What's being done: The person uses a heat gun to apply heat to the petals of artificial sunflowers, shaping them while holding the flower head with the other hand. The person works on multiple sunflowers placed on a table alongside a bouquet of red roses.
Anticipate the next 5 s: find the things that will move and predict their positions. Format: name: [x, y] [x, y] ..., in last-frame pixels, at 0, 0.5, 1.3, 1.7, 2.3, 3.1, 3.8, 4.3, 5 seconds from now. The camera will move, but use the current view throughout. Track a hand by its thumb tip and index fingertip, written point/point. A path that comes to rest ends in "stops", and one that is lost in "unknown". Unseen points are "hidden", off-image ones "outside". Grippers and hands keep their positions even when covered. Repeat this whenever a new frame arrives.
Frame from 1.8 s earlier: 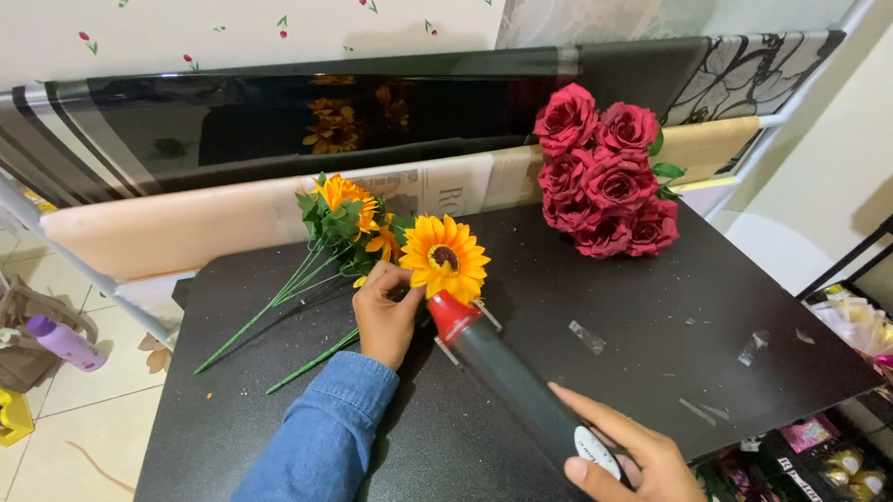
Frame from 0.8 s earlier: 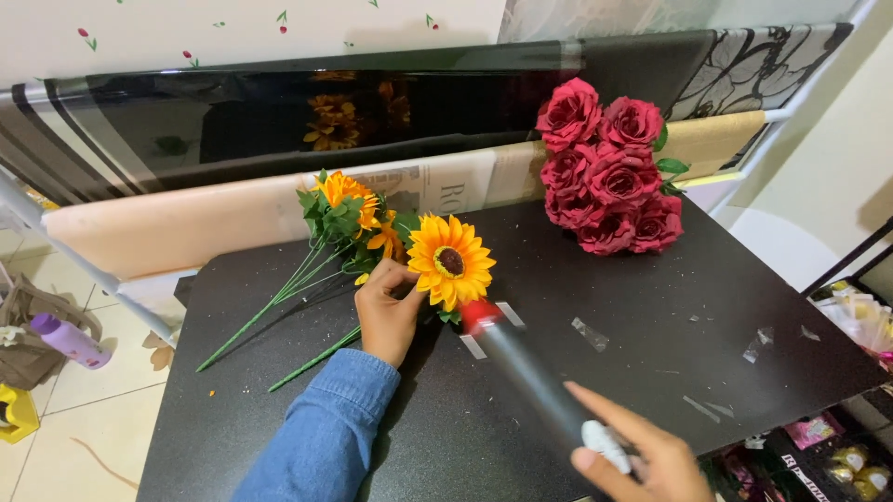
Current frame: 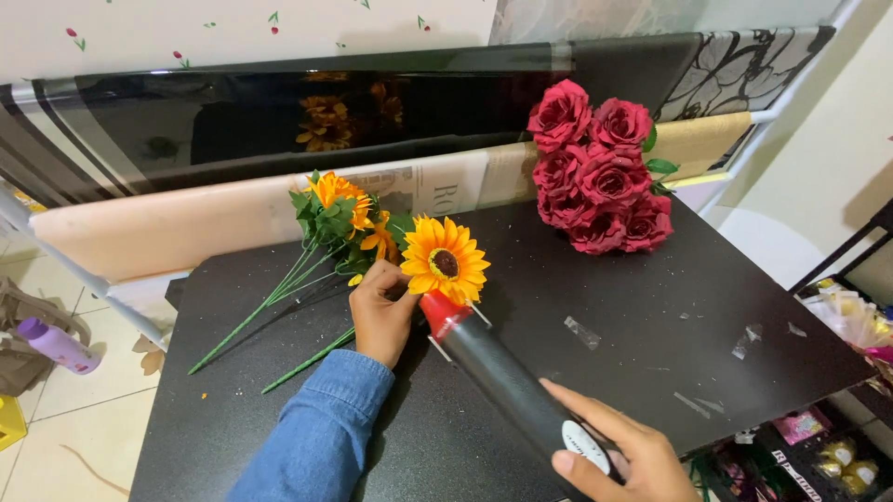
black heat gun with red nozzle: [508, 389] [519, 393] [557, 384] [542, 382] [546, 376] [559, 294] [560, 306] stops
left hand: [424, 280]/[419, 284] [422, 282]/[419, 285] [420, 285]/[418, 284] [418, 283]/[419, 281] [425, 283]/[423, 278] [431, 289]/[427, 268] [433, 294]/[429, 277] [450, 293]/[436, 276] [416, 271]/[429, 279]
right hand: [562, 452]/[553, 384] [570, 457]/[561, 387] [600, 444]/[594, 383] [604, 442]/[569, 372] [589, 472]/[575, 372] [575, 349]/[564, 278] [476, 245]/[461, 238] [464, 260]/[452, 255] [461, 262]/[450, 255]

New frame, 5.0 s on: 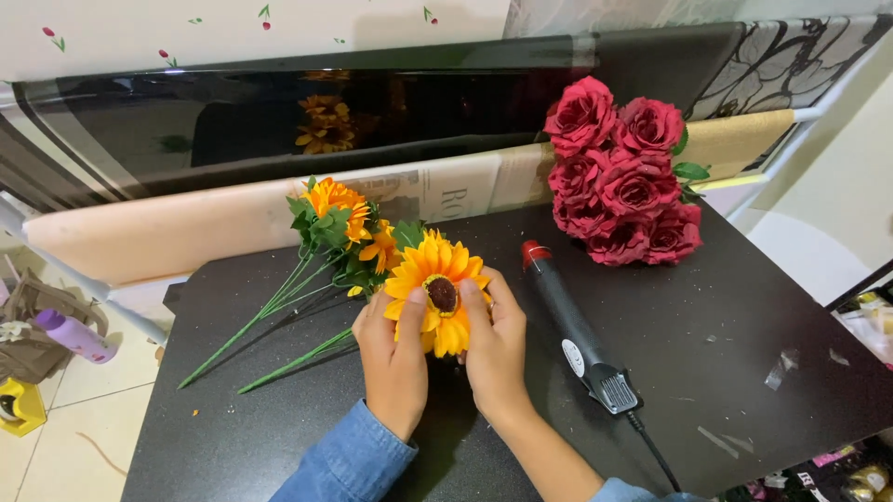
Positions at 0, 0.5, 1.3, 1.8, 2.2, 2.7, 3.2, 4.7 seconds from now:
artificial sunflower bunch: [423, 296] [416, 295] [401, 299] [404, 300] [411, 302] [418, 314] [436, 311] [441, 294]
left hand: [414, 293]/[429, 299] [408, 308]/[421, 314] [386, 303]/[411, 299] [376, 304]/[414, 305] [415, 311]/[418, 296] [432, 324]/[428, 318] [406, 326]/[433, 294] [446, 316]/[441, 304]
right hand: [464, 283]/[453, 273] [421, 310]/[439, 271] [434, 313]/[440, 268] [453, 306]/[453, 269] [457, 294]/[455, 278] [455, 288]/[455, 287] [479, 278]/[471, 282] [583, 401]/[583, 323]

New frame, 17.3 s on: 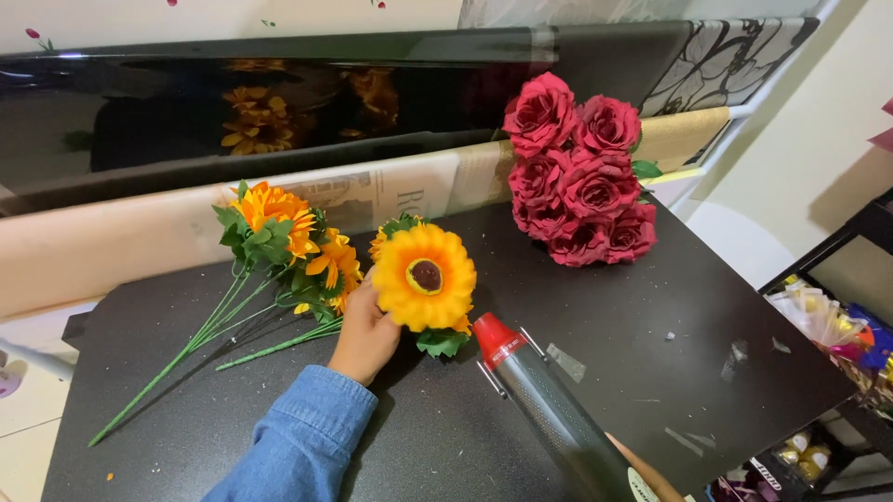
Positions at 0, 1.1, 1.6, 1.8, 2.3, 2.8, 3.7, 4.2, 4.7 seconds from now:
black heat gun with red nozzle: hidden [507, 429] [522, 426] [528, 425] [541, 422] [541, 421] [542, 421] [542, 420] [522, 422]

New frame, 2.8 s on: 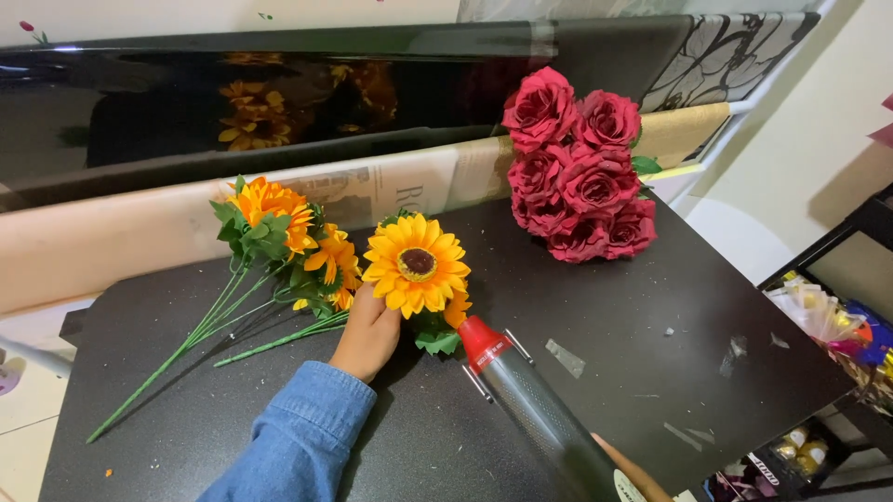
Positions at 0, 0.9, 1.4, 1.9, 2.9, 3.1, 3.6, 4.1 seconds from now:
black heat gun with red nozzle: [540, 417] [541, 417] [541, 416] [521, 419] [539, 414] stops
left hand: [407, 287]/[424, 282] [429, 286]/[421, 268] [408, 293]/[417, 274] [425, 294]/[420, 264] [424, 291]/[421, 269] [425, 286]/[421, 271] [420, 286]/[422, 274] [399, 301]/[414, 283]
right hand: [589, 489]/[584, 458] [597, 455]/[589, 437] [602, 455]/[594, 432] [593, 478]/[581, 441] [584, 438]/[579, 424] [547, 427]/[543, 415] outside/[537, 478] [600, 474]/[593, 436]

